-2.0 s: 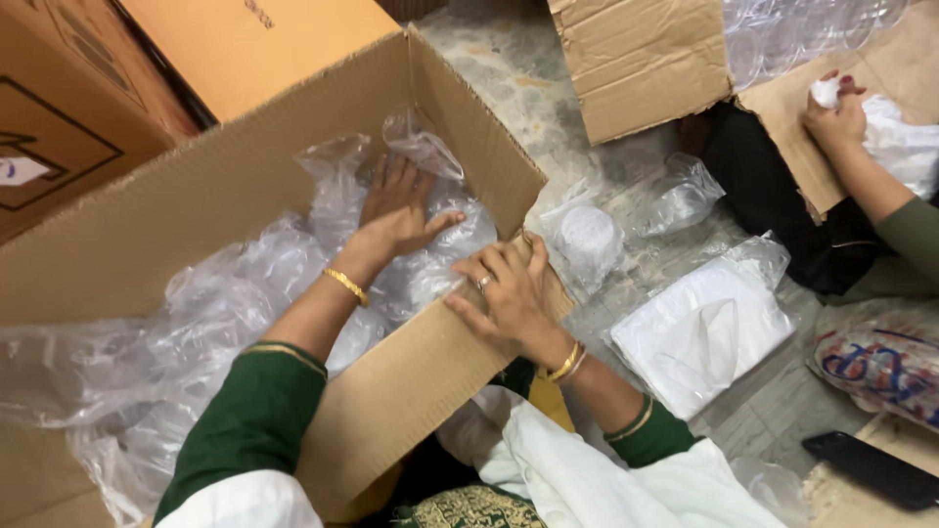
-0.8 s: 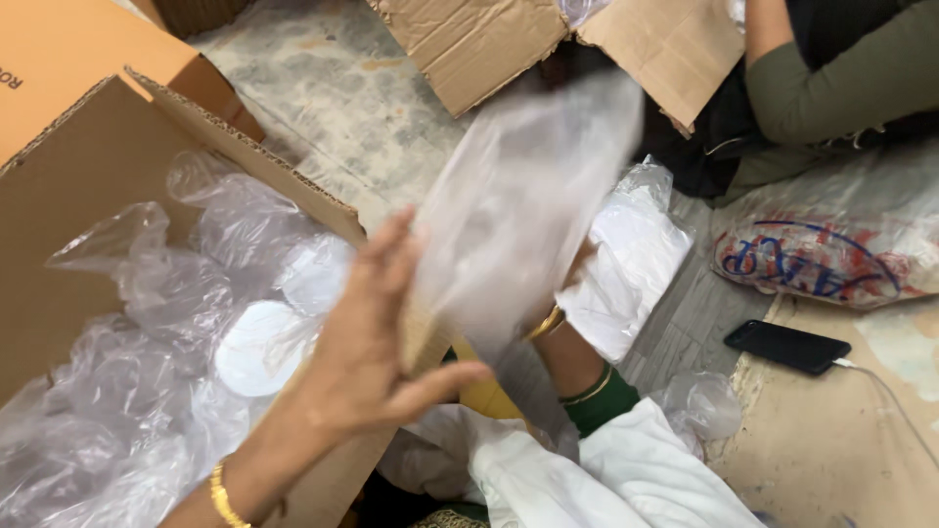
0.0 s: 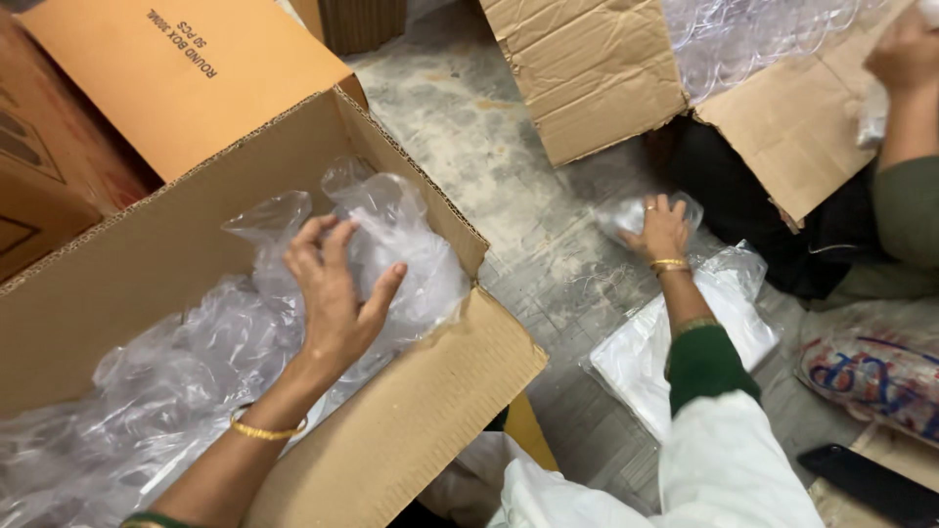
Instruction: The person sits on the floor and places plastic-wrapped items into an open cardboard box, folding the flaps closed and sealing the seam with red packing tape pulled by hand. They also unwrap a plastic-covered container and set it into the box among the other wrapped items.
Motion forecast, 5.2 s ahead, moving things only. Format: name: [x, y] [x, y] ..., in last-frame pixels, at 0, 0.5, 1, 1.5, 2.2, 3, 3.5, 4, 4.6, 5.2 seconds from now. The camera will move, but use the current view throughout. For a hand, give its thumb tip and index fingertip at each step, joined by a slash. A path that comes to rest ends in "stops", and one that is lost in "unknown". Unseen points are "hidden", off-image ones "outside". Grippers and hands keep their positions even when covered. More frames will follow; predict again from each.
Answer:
plastic-wrapped round container: [640, 220] [394, 297] [355, 230] [337, 219] stops
plastic-wrapped round container: [770, 521] [770, 521] [770, 521] [654, 316] [334, 338] [352, 320] stops
plastic-wrapped round container: hidden hidden hidden hidden hidden outside outside [202, 400] [247, 406] [247, 406]
left hand: [402, 272]/[354, 226] [398, 329]/[351, 263] [429, 259]/[395, 185] [481, 323]/[452, 246] [379, 317]/[340, 281] outside outside outside outside outside
right hand: [620, 226]/[640, 192] [545, 351]/[583, 271] [646, 379]/[668, 332] [649, 327]/[668, 288] [336, 316]/[318, 271] [377, 303]/[354, 248] [243, 444]/[120, 444] [269, 375]/[241, 339] [293, 382]/[277, 352] outside

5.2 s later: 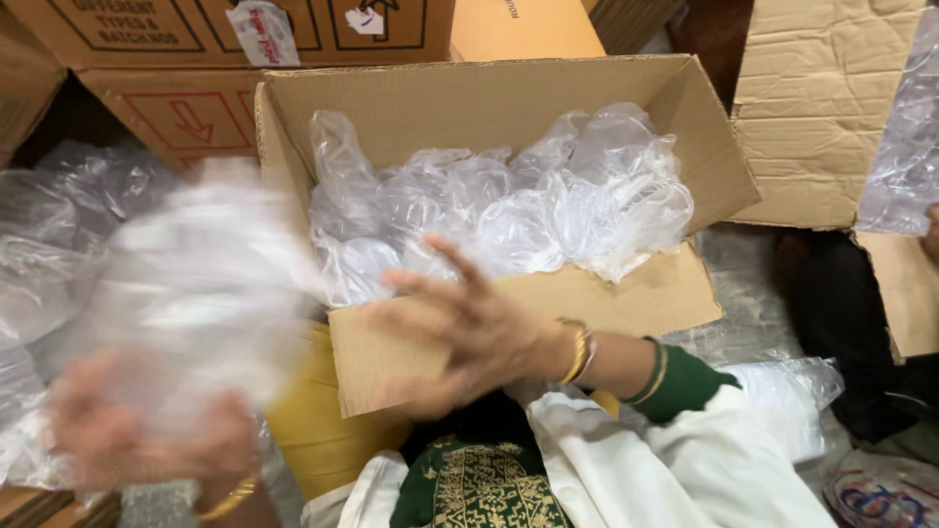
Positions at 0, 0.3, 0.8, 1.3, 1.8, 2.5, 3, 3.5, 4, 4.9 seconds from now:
plastic-wrapped round container: [198, 301] [395, 250] [362, 264] stops
plastic-wrapped round container: [232, 421] [228, 415] [219, 405] [300, 264] [395, 221] [414, 204] [379, 210] hidden hidden hidden
plastic-wrapped round container: hidden hidden hidden hidden [118, 221] [133, 180] [169, 310] [319, 203] [368, 183] [320, 165]
plastic-wrapped round container: hidden hidden hidden hidden hidden hidden hidden [93, 473] [140, 469] [320, 276]
left hand: [212, 388]/[134, 385] [262, 360]/[169, 347] [264, 401]/[200, 378] [388, 366]/[287, 326] [145, 286]/[84, 274] [190, 193]/[134, 147] [207, 333]/[148, 301] [345, 332]/[251, 331] [248, 456]/[193, 419] [346, 373]/[262, 312]
right hand: [395, 374]/[381, 380] [410, 299]/[374, 238] [403, 289]/[386, 220] [369, 315]/[330, 250] [378, 248]/[370, 232] [371, 302]/[364, 273] [356, 268]/[343, 238] [308, 290]/[370, 165] [344, 267]/[334, 183] [347, 341]/[338, 303]

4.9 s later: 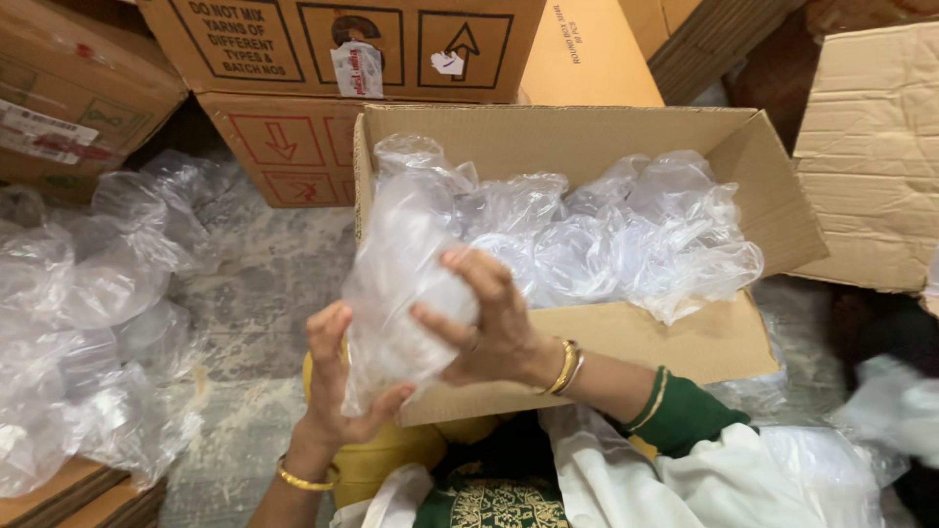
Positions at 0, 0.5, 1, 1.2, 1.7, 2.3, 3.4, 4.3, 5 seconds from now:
plastic-wrapped round container: [411, 293] [484, 224] [486, 205] stops
plastic-wrapped round container: [117, 418] [117, 418] [117, 418] [105, 404] [417, 376] [429, 313] [626, 182] stops
plastic-wrapped round container: hidden hidden hidden hidden [160, 405] [160, 405] [244, 342] [647, 198] [670, 185]
left hand: [403, 385]/[337, 321] [123, 371]/[12, 379] unknown
right hand: [408, 355]/[413, 319] [463, 246]/[485, 189] [481, 364]/[489, 288] [468, 360]/[473, 277] [442, 436]/[441, 328] [431, 372]/[451, 282] [460, 354]/[478, 288] [574, 224]/[596, 168] [819, 147]/[799, 136]

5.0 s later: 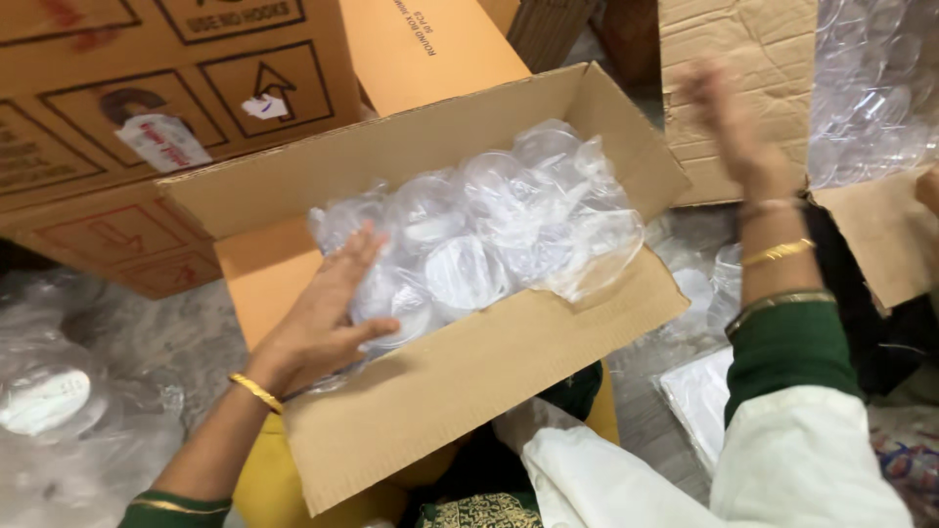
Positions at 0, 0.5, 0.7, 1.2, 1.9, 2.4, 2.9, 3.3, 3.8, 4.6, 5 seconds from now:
orange cardboard box: [448, 279] [428, 286] [421, 284] [412, 270] [416, 296] [404, 278] [373, 269] [398, 266] [414, 265] [430, 270] [434, 268]
left hand: [402, 337]/[387, 241] [363, 287]/[331, 228] [311, 259]/[271, 225] [289, 241]/[274, 224] [730, 132]/[774, 33] [591, 209]/[609, 160] [474, 229]/[488, 189] [267, 286]/[235, 192] [282, 223]/[296, 194] [346, 286]/[319, 208] [359, 313]/[340, 241]
right hand: [684, 87]/[665, 79] [521, 235]/[536, 162] [518, 194]/[533, 136] [511, 191]/[527, 141] [515, 277]/[493, 212] [527, 338]/[511, 245] [614, 311]/[560, 257] [593, 273]/[572, 248] [510, 207]/[505, 154] [428, 219]/[435, 198] [451, 288]/[444, 233]

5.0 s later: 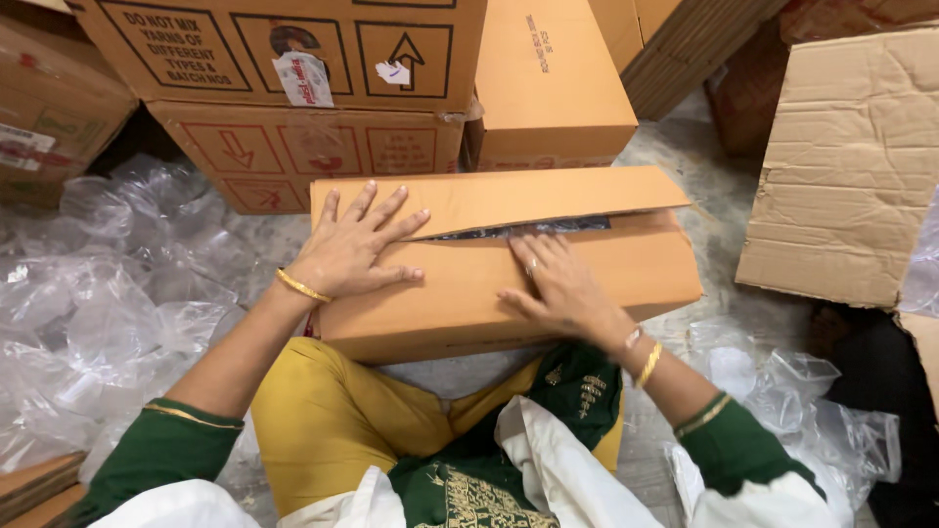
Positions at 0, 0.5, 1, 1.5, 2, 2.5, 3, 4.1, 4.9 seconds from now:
orange cardboard box: [499, 261] [505, 257] [509, 251] [499, 241] [509, 242] [511, 241] [488, 257] stops
red packing tape roll: hidden hidden hidden outside outside [272, 298] [460, 154] [471, 195] [534, 225]
left hand: [418, 280]/[422, 213] [430, 283]/[437, 226] [473, 311]/[473, 267] outside outside [291, 345]/[283, 331] [459, 194]/[462, 173] [473, 215]/[484, 201] [548, 201]/[542, 208]
right hand: [507, 284]/[516, 234] [516, 215]/[521, 188] [476, 186]/[495, 164] [479, 171]/[499, 155] [482, 169]/[500, 153] [471, 182]/[486, 164] [506, 146]/[515, 118] [484, 187]/[488, 172] [704, 221]/[730, 203]

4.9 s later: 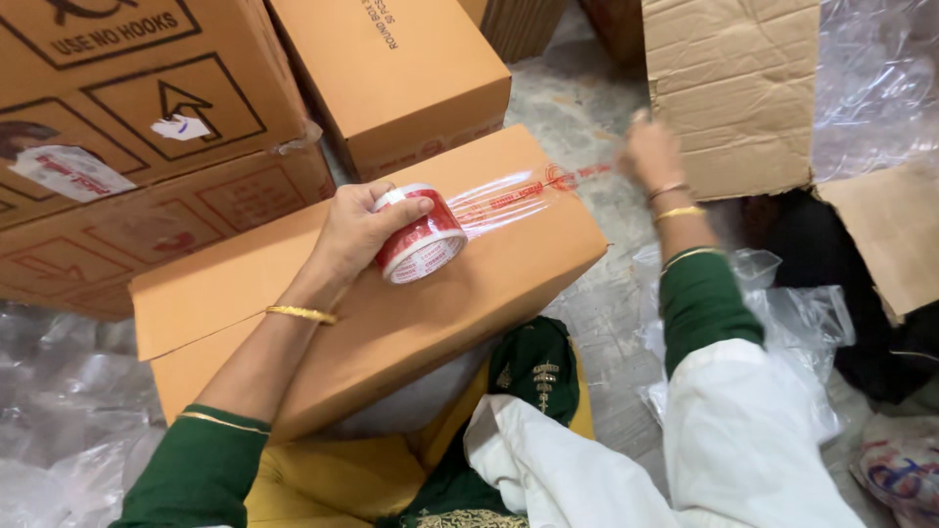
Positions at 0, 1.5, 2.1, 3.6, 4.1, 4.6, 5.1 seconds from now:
orange cardboard box: [367, 286] [419, 264] [504, 219] [541, 197] stops
red packing tape roll: [420, 233] [208, 387] [411, 318] [399, 329] [397, 330] stops
red pen: [205, 423] [205, 423] [205, 423] hidden [246, 364] [247, 332] [313, 348]
left hand: [423, 204]/[423, 211] [212, 340]/[212, 352] [402, 318]/[399, 304] [265, 373]/[261, 379] [281, 342]/[273, 342] [297, 306]/[291, 289] [370, 337]/[390, 320]
right hand: [611, 151]/[631, 123] [542, 130]/[569, 114] [381, 281]/[369, 232] [418, 405]/[424, 361] [368, 342]/[384, 352] [377, 326]/[381, 350] [372, 329]/[371, 346]

